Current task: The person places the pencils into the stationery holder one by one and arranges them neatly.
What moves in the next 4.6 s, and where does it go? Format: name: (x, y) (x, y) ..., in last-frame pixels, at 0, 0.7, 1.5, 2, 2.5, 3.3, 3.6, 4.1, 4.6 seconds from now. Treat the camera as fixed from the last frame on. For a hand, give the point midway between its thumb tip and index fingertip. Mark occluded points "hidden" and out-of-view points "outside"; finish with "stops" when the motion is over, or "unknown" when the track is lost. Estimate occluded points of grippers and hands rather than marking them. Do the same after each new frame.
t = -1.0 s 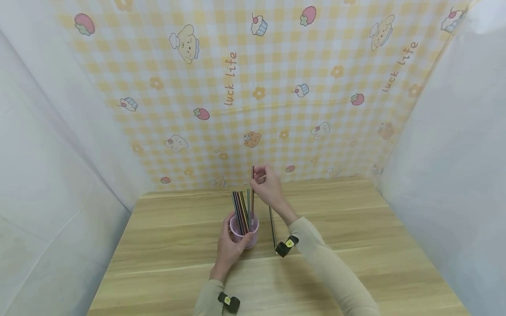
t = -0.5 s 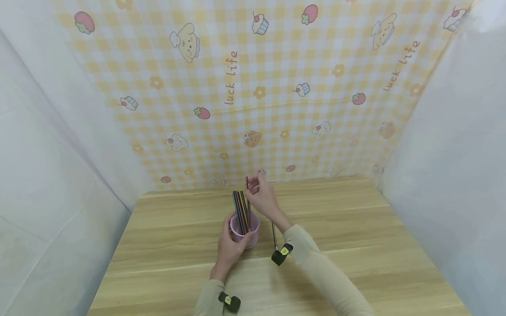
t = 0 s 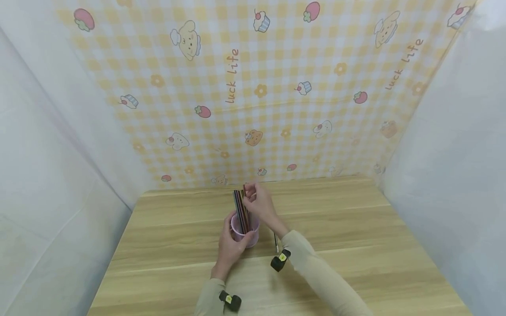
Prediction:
black striped pencil with eraser: (275, 234) (275, 234) (275, 234) (275, 227) (282, 227) (276, 203) (273, 198) (260, 194) (253, 207)
right hand: (242, 195) (256, 187) (268, 200) (270, 211) (271, 212) (271, 183) (268, 177) (259, 174) (250, 190)

